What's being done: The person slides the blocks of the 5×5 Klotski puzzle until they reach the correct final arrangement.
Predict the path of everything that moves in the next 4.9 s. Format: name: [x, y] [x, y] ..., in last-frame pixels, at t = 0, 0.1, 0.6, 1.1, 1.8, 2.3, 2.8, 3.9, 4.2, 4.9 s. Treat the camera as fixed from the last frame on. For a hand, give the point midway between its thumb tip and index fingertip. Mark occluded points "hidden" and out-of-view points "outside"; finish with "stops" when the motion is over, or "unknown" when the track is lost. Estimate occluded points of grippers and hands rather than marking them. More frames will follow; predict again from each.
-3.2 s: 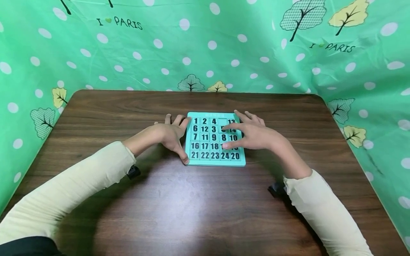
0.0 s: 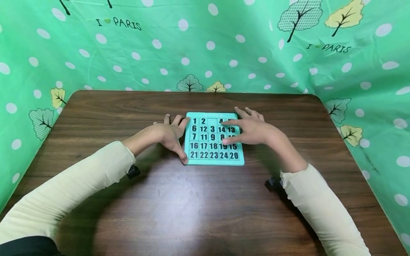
teal number 6 tile: [194, 129] [194, 129] [194, 129] [194, 129] [194, 129] [194, 129] [194, 129] [194, 135] stops
teal number 7 tile: [194, 137] [194, 137] [194, 137] [194, 137] [194, 137] [194, 137] [194, 137] [194, 137] [194, 137] [202, 129]
teal number 11 tile: [204, 137] [204, 137] [204, 137] [204, 137] [204, 137] [204, 137] [204, 135] [204, 130] [204, 129] [195, 129]
teal number 12 tile: [204, 129] [204, 129] [204, 129] [204, 129] [204, 129] [208, 130] [213, 129] stops
right hand: [227, 134] [224, 137] [218, 134] [215, 142] [214, 142] [214, 141] [211, 147] [202, 147] [211, 140] [211, 143]

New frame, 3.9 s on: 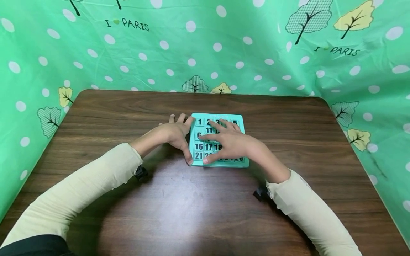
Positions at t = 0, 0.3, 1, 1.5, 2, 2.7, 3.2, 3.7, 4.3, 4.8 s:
teal number 7 tile: [202, 139] [202, 139] [210, 131] [217, 130] stops
teal number 9 tile: [218, 139] [218, 139] [218, 139] [212, 138] [208, 138] [208, 138] [208, 138] [208, 139] [199, 138] [199, 138]
teal number 11 tile: [209, 131] [209, 131] [200, 130] [200, 130] [200, 130] [201, 130] [209, 130] [209, 130] [209, 132] [209, 139]
teal number 12 tile: [218, 130] [218, 130] [218, 130] [218, 130] [219, 138] [227, 140] stops
right hand: [207, 148] [216, 142] [216, 144] [222, 151] [223, 147] [210, 142] [210, 147] [214, 147] [216, 144] [221, 143]

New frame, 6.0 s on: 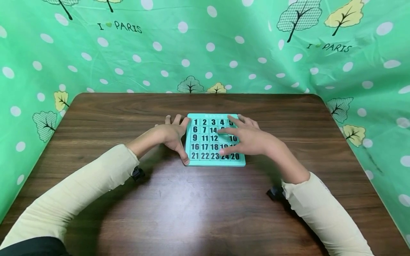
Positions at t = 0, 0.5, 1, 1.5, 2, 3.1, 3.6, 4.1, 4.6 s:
teal number 6 tile: [195, 129] [195, 129] [195, 129] [195, 129] [195, 129] [195, 129] [195, 130] [195, 138] [195, 138]
teal number 7 tile: [204, 130] [204, 130] [204, 130] [204, 130] [204, 130] [204, 130] [204, 130] [204, 130] [195, 130]
teal number 8 tile: [223, 131] [223, 130] [223, 130] [213, 131] [213, 131] hidden hidden hidden [209, 130]
teal number 9 tile: [195, 138] [195, 138] [195, 138] [195, 138] [195, 138] [195, 138] [205, 138] stops
teal number 12 tile: [214, 139] [214, 139] [214, 139] [223, 138] [221, 132] hidden hidden hidden hidden
teal number 14 tile: [213, 130] [214, 130] [218, 140] stops
right hand: [224, 144] [224, 142] [230, 143] [229, 146] [225, 145] [204, 150] [203, 143] [208, 142] [214, 140]

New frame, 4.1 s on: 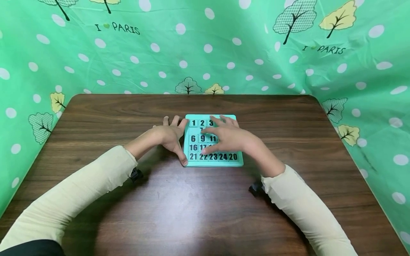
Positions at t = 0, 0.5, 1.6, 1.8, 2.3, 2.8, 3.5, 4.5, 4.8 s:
teal number 7 tile: [202, 131] [193, 131] stops
teal number 8 tile: hidden [207, 131] [203, 131] [203, 131] [203, 139] stops
teal number 9 tile: [203, 139] [203, 139] [212, 139] [213, 139] [213, 139] [212, 138] [212, 131] [212, 131] hidden
teal number 11 tile: [213, 139] [213, 139] [213, 139] [213, 136] [213, 131] [208, 132] stops
right hand: [206, 142] [212, 141] [219, 148] [212, 143] [216, 140] [218, 147] [221, 148] [219, 142] [220, 140]

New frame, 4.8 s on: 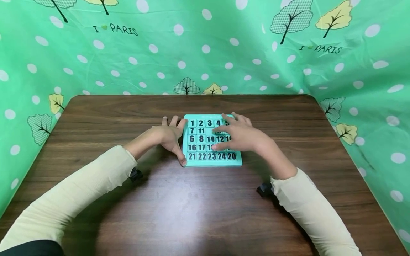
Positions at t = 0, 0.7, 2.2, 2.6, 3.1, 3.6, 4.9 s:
teal number 8 tile: [201, 139] [200, 139] [203, 130] stops
teal number 11 tile: [201, 131] [201, 131] [201, 131] [201, 131] [201, 131] [211, 137] hidden
teal number 14 tile: [211, 139] [211, 139] [211, 139] [211, 139] [209, 139] [201, 139] [201, 139]
right hand: [219, 140] [206, 149] [213, 144] [212, 147] [216, 150] [216, 144] [198, 144]

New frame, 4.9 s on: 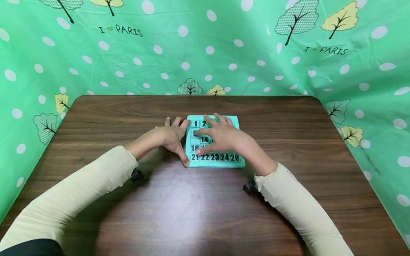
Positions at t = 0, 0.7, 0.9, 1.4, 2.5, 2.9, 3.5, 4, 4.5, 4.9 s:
teal number 9 tile: [223, 132] [223, 132] [223, 132] [223, 132] hidden hidden [213, 132] stops
teal number 12 tile: [223, 140] [223, 140] [223, 140] [223, 140] [223, 140] [223, 140] [223, 140] [223, 140] [231, 140] [233, 140]
teal number 13 tile: hidden [232, 132] [232, 132] [232, 132] [232, 132] [232, 132] [232, 132] [223, 132] stops
right hand: [201, 144] [233, 139] [238, 144] [237, 149] [210, 148] unknown

